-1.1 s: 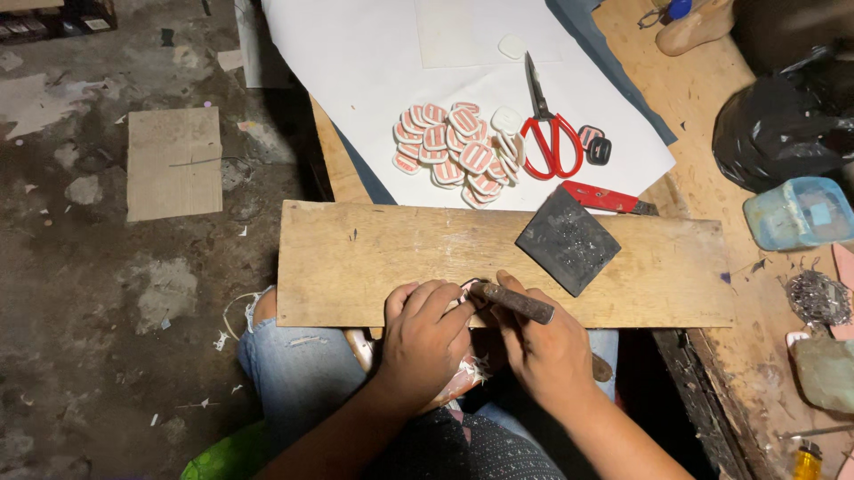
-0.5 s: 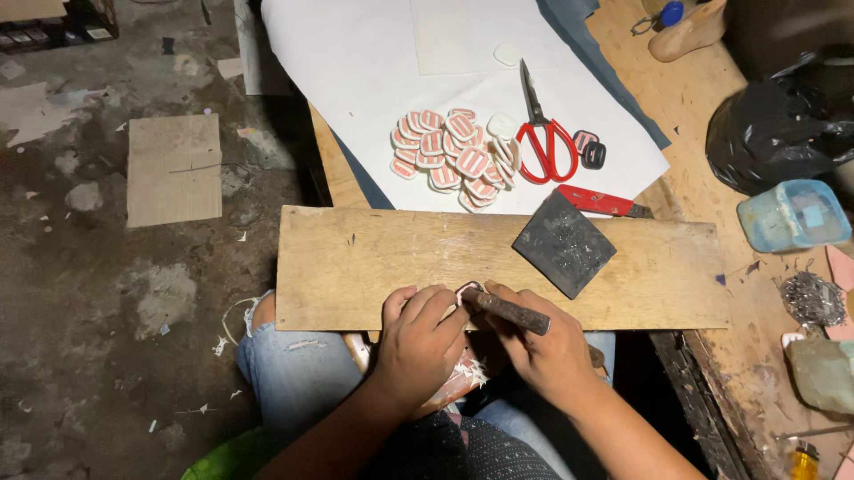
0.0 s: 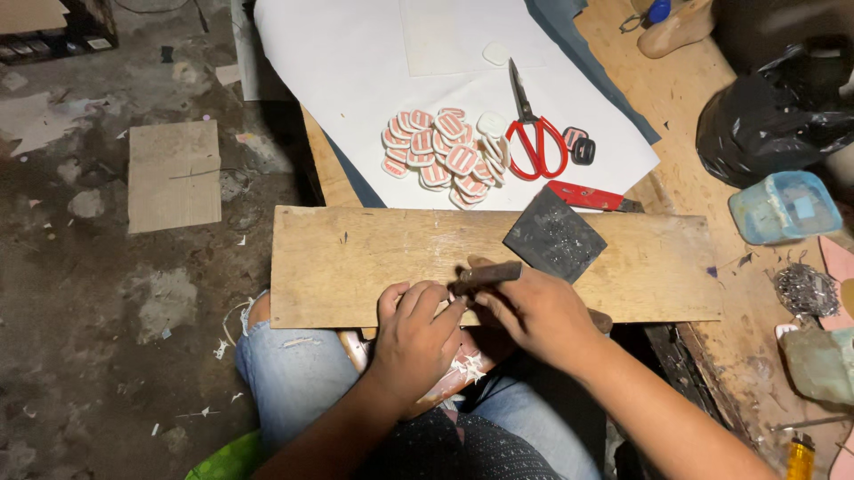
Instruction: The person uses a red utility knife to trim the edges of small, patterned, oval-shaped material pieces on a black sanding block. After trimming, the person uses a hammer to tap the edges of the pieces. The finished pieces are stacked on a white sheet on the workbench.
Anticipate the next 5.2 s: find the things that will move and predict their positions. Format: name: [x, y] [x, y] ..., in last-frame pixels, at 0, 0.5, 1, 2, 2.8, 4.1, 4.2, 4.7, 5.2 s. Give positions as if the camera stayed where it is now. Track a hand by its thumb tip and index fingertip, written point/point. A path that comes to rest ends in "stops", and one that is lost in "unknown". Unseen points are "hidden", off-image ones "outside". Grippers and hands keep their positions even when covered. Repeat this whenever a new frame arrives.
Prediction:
hammer with wooden handle: [499, 277] [558, 286] [590, 283] [582, 279] stops
black buckle with pink patterned backing: [456, 296] [468, 295] [469, 295] [644, 268] hidden hidden hidden hidden hidden
black buckle with pink patterned backing: [583, 151] [583, 151] [583, 151] [583, 151] [583, 151] [494, 295] [494, 296] [492, 315] [484, 315]
left hand: [456, 325]/[461, 305] [463, 323]/[461, 305] [450, 292]/[458, 294] [458, 258]/[447, 259] [459, 247]/[443, 247] [490, 305]/[497, 279] [491, 310]/[495, 288] [484, 311]/[491, 297] [478, 306]/[484, 294]
right hand: [480, 301]/[472, 274] [534, 289]/[534, 243] [548, 285]/[553, 262] [662, 273]/[661, 260] [787, 125]/[790, 111] [522, 307]/[514, 307] [525, 310]/[516, 309] [526, 334]/[525, 316] [505, 329]/[510, 317]

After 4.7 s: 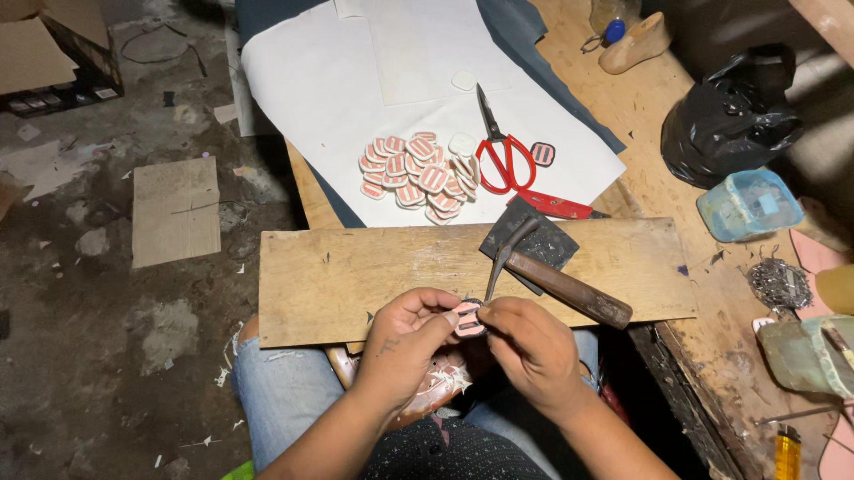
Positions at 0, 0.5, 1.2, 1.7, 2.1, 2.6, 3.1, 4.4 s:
black buckle with pink patterned backing: [467, 319] [461, 320] [440, 268] [435, 265] stops
left hand: [454, 313]/[460, 300] [450, 310]/[457, 299] [430, 264]/[432, 253] [422, 255]/[433, 248] [423, 242]/[426, 237] [436, 201]/[420, 155] [434, 211]/[413, 160] [431, 213]/[409, 162]
right hand: [492, 333]/[488, 315] [474, 330]/[478, 318] [445, 274]/[454, 263] [434, 257]/[445, 250] [441, 227]/[450, 226] [434, 197]/[451, 154] [429, 206]/[449, 159] [428, 208]/[446, 165]

